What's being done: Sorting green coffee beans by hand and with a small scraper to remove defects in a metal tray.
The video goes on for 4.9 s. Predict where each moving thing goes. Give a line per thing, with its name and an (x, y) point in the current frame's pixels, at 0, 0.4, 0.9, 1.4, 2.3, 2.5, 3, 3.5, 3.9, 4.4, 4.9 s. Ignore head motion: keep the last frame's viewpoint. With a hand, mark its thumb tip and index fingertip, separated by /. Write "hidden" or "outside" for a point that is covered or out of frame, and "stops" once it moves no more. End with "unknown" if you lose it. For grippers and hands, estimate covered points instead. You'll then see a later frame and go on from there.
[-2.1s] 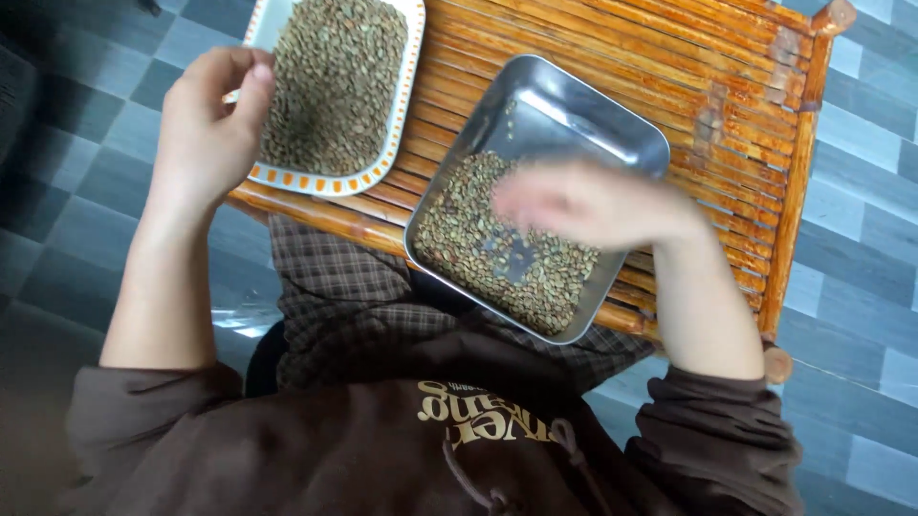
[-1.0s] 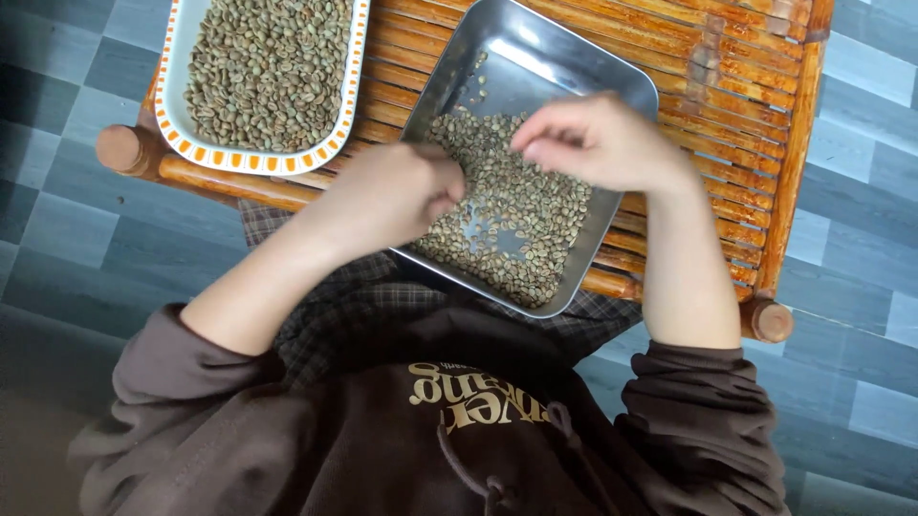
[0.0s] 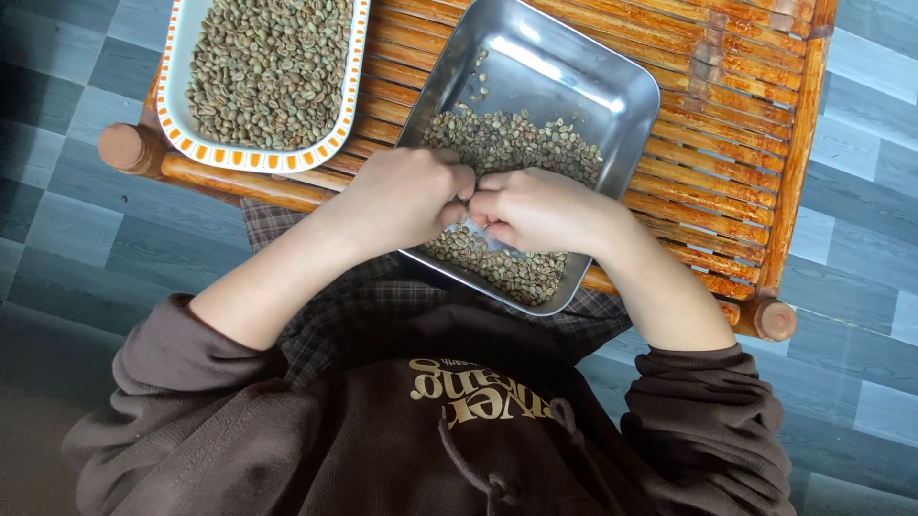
left hand: (460, 212)/(457, 200) (459, 206)/(453, 199) (458, 223)/(465, 220) (434, 200)/(448, 199) (428, 165)/(451, 175) (438, 238)/(437, 231) (430, 226)/(434, 223) (439, 209)/(444, 203) (462, 209)/(463, 207) (466, 202)/(471, 203) (460, 201)/(465, 194)
right hand: (490, 229)/(486, 226) (495, 232)/(502, 224) (520, 190)/(510, 194) (474, 236)/(468, 237) (476, 225)/(472, 226) (505, 199)/(499, 204) (523, 185)/(513, 189) (494, 214)/(484, 207) (516, 175)/(506, 175) (526, 202)/(512, 205) (517, 222)/(509, 220)

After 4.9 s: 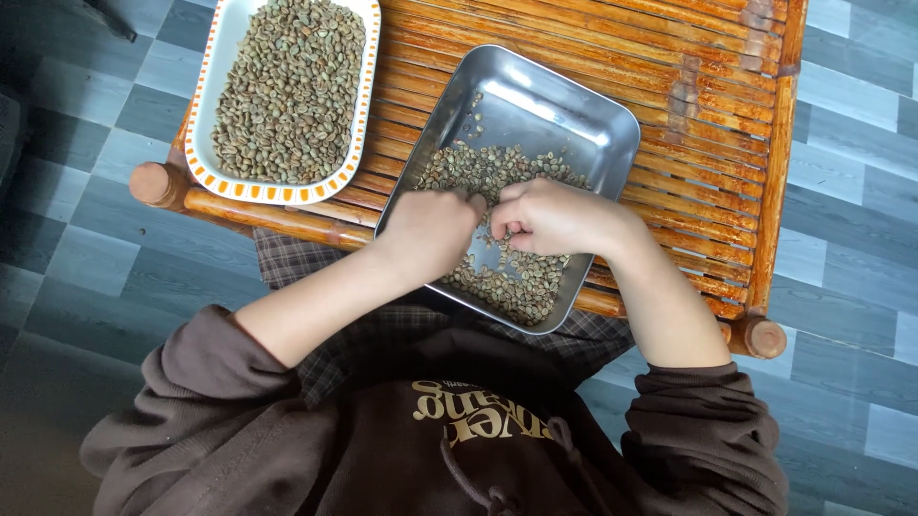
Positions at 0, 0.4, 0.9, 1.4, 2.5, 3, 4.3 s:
left hand: (460, 224)/(465, 217) (455, 218)/(451, 217) (468, 220)/(471, 218) (441, 204)/(479, 166) (454, 206)/(474, 176) (452, 194)/(471, 175) (400, 118)/(422, 119)
right hand: (515, 243)/(507, 241) (516, 242)/(515, 244) (516, 238)/(518, 240) (520, 242)/(523, 244) (525, 251)/(528, 254) (518, 230)/(515, 217) (536, 161)/(512, 163)

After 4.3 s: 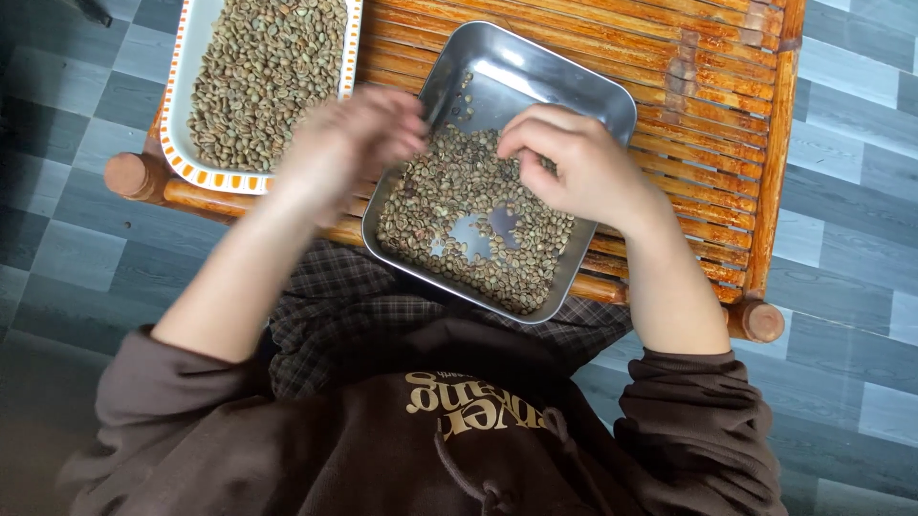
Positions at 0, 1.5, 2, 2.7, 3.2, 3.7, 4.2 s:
left hand: (388, 109)/(411, 109) (443, 211)/(448, 214) (441, 221)/(449, 219) (409, 174)/(437, 179) (452, 229)/(451, 239) (466, 220)/(457, 222) (465, 242)/(468, 239)
right hand: (528, 151)/(503, 154) (502, 214)/(488, 202) (517, 170)/(502, 174) (494, 254)/(490, 253) (512, 222)/(501, 226) (587, 107)/(589, 99) (529, 138)/(520, 138)

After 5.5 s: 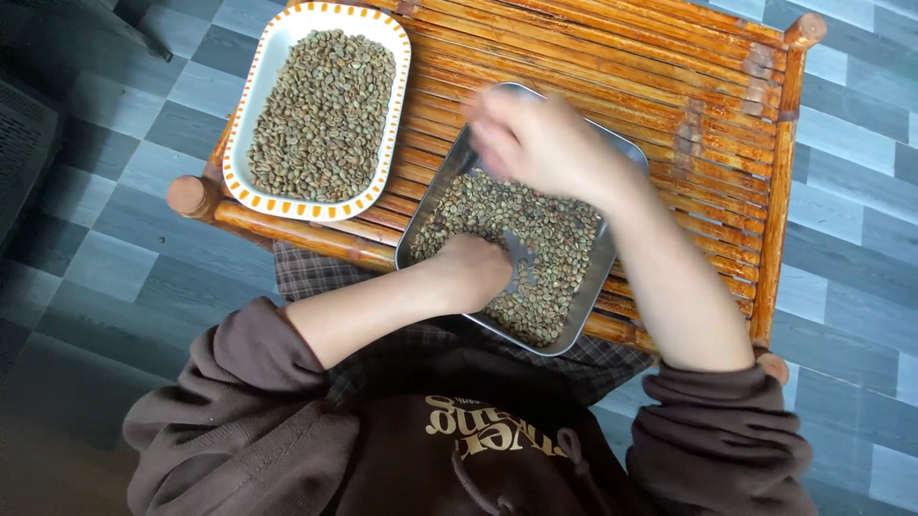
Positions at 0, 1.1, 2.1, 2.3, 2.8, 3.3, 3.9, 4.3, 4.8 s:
left hand: (488, 272)/(478, 284) (383, 140)/(366, 104) (328, 55)/(337, 64) (337, 50)/(334, 65) (356, 83)/(344, 75) (298, 21)/(327, 43) (341, 76)/(338, 78) (352, 114)/(363, 92) (471, 215)/(474, 206)
right hand: (477, 122)/(476, 130) (562, 247)/(549, 236) (558, 249)/(547, 238) (558, 249)/(547, 236) (556, 253)/(546, 241) (558, 254)/(547, 242) (562, 252)/(549, 240) (560, 241)/(549, 238) (560, 239)/(561, 243)

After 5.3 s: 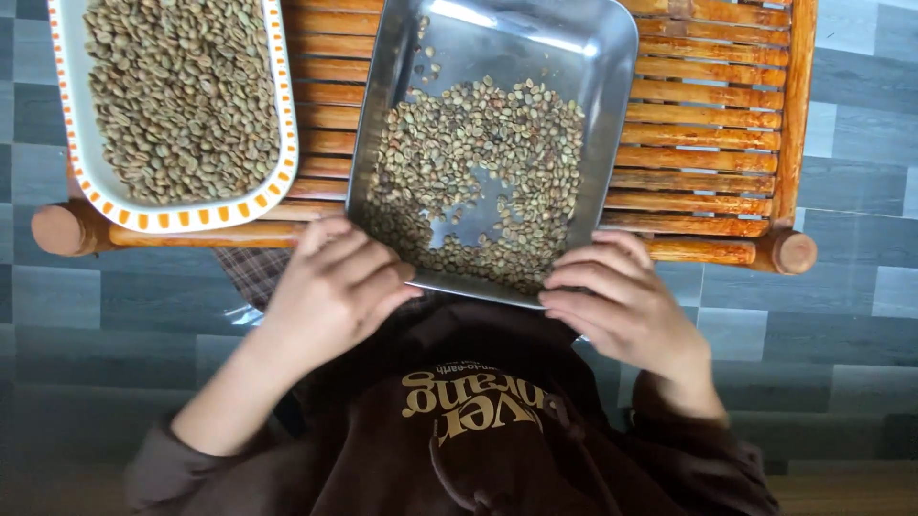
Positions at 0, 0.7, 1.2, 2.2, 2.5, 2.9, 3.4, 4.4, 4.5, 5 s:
rectangular metal tray: (491, 139) (461, 139) stops
left hand: (420, 290)/(403, 281) (480, 229)/(486, 228) (448, 231)/(467, 221) (455, 228)/(439, 165) (424, 194)/(476, 196) (373, 196)/(382, 182) (180, 137)/(150, 96) (428, 212)/(428, 206) (396, 200)/(390, 197) (404, 186)/(409, 175)
right hand: (546, 305)/(543, 301) (554, 205)/(540, 193) (529, 216)/(526, 212) (521, 217)/(512, 222) (473, 226)/(469, 227) (505, 169)/(503, 167) (535, 233)/(516, 219) (508, 237)/(502, 234) (504, 239)/(502, 241) (521, 173)/(510, 178)

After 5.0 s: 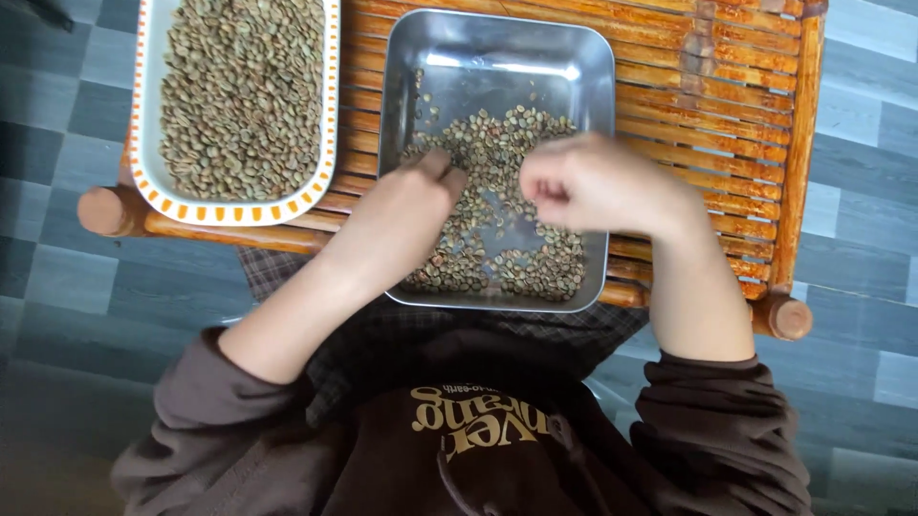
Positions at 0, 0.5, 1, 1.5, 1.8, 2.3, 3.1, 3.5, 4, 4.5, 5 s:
left hand: (443, 199)/(449, 190) (431, 197)/(427, 195) (436, 237)/(446, 240) (384, 205)/(402, 191) (424, 220)/(441, 208) (445, 220)/(453, 224) (421, 207)/(451, 209) (405, 194)/(446, 170) (424, 209)/(451, 200) (436, 217)/(441, 223) (426, 177)/(435, 185)
right hand: (548, 197)/(538, 201) (512, 228)/(503, 216) (525, 214)/(507, 214) (538, 247)/(525, 254) (514, 234)/(478, 231) (515, 230)/(502, 234) (510, 232)/(504, 231) (477, 232)/(463, 234) (508, 223)/(502, 229) (521, 231)/(514, 233) (564, 156)/(543, 170)

